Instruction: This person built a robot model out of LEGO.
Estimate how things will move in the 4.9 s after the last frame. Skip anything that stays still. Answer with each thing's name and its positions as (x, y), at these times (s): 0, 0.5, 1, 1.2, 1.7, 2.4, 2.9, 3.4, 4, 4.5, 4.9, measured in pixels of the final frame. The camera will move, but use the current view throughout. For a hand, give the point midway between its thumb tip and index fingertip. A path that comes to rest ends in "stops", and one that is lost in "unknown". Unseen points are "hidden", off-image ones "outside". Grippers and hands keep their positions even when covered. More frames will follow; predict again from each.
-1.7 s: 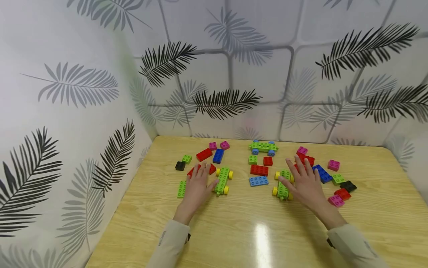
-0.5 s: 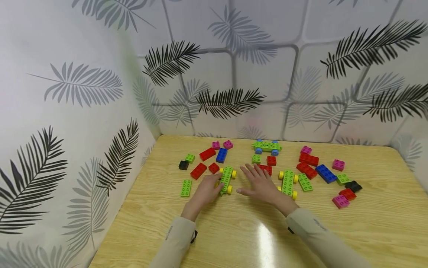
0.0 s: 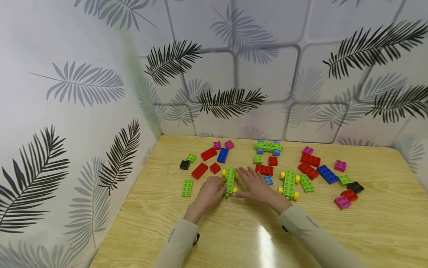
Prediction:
green car base with yellow wheels: (230, 182) (235, 187) (237, 191) (239, 192) (240, 195) (240, 196) hidden hidden (240, 198) stops
magenta square brick: hidden (206, 187) (206, 187) (206, 187) (206, 187) (206, 187) (207, 188) (207, 189) (209, 190) (221, 186) (234, 187)
left hand: (227, 179) (231, 184) (234, 188) (235, 189) (230, 187) (212, 181) (211, 184) (211, 184) (212, 186) (224, 182) (236, 184)
right hand: (234, 177) (235, 181) (237, 185) (238, 186) (239, 188) (240, 190) unknown

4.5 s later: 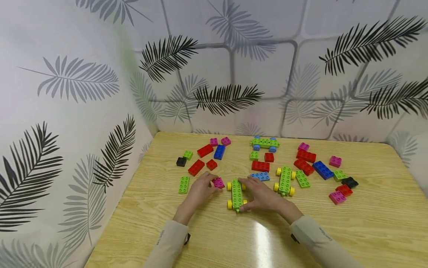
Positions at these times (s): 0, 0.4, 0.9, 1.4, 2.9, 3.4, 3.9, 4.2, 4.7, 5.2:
magenta square brick: (218, 183) (231, 184) (235, 185) stops
green rectangular plate: (184, 185) (184, 185) (184, 185) (184, 185) (184, 185) (184, 185) (184, 185) (184, 181) (184, 184) (199, 184)
left hand: (221, 179) (232, 181) (235, 182) (237, 181) (237, 181) (237, 181) (212, 175) (194, 176) (190, 180) (204, 181)

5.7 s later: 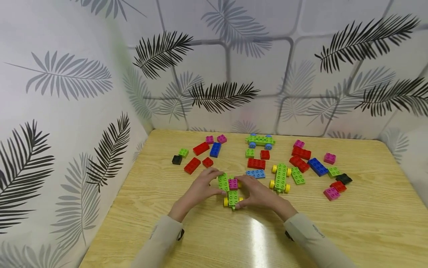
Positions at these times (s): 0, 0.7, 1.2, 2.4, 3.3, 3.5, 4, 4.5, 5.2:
green rectangular plate: (223, 182) (233, 183) stops
left hand: (225, 179) (235, 179) stops

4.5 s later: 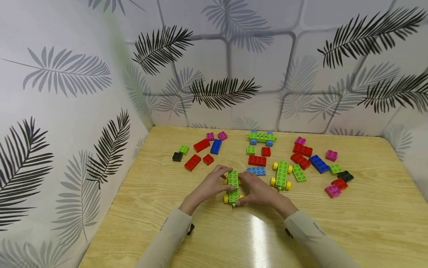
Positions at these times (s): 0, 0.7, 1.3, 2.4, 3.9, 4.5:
red square brick: (208, 159) (208, 159) (208, 159) (215, 158) (232, 172) (233, 171)
left hand: (234, 175) (234, 175) (220, 160) (219, 155) (235, 167) (236, 168)

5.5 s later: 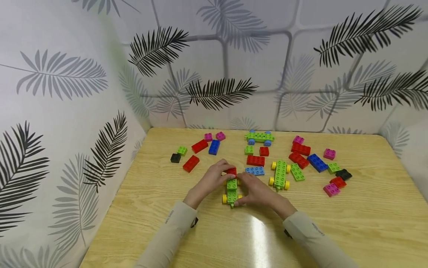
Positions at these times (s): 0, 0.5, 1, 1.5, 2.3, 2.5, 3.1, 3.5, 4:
green car base with yellow wheels: (232, 194) (232, 194) (232, 194) (232, 194) (226, 188) (224, 185) (217, 177) stops
green rectangular plate: (231, 182) (232, 182) (232, 182) (232, 182) (227, 177) (224, 175) (217, 167) (216, 165) hidden
red square brick: (231, 172) (231, 171) (231, 171) (231, 171) (227, 166) (224, 164) (218, 156) (217, 155) hidden
left hand: (235, 169) (235, 169) (234, 168) (234, 168) (230, 163) (227, 160) (221, 154) (221, 151) (234, 155)

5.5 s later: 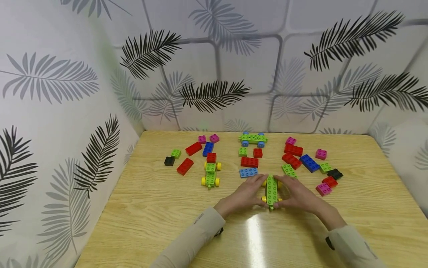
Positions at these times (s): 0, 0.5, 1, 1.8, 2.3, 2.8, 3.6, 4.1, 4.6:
magenta square brick: (324, 189) (324, 189) (324, 189) (323, 187) (314, 191) (281, 183) (272, 188) stops
right hand: (270, 186) (269, 188) (270, 188) (314, 182) (304, 186) (276, 181) (268, 184) stops

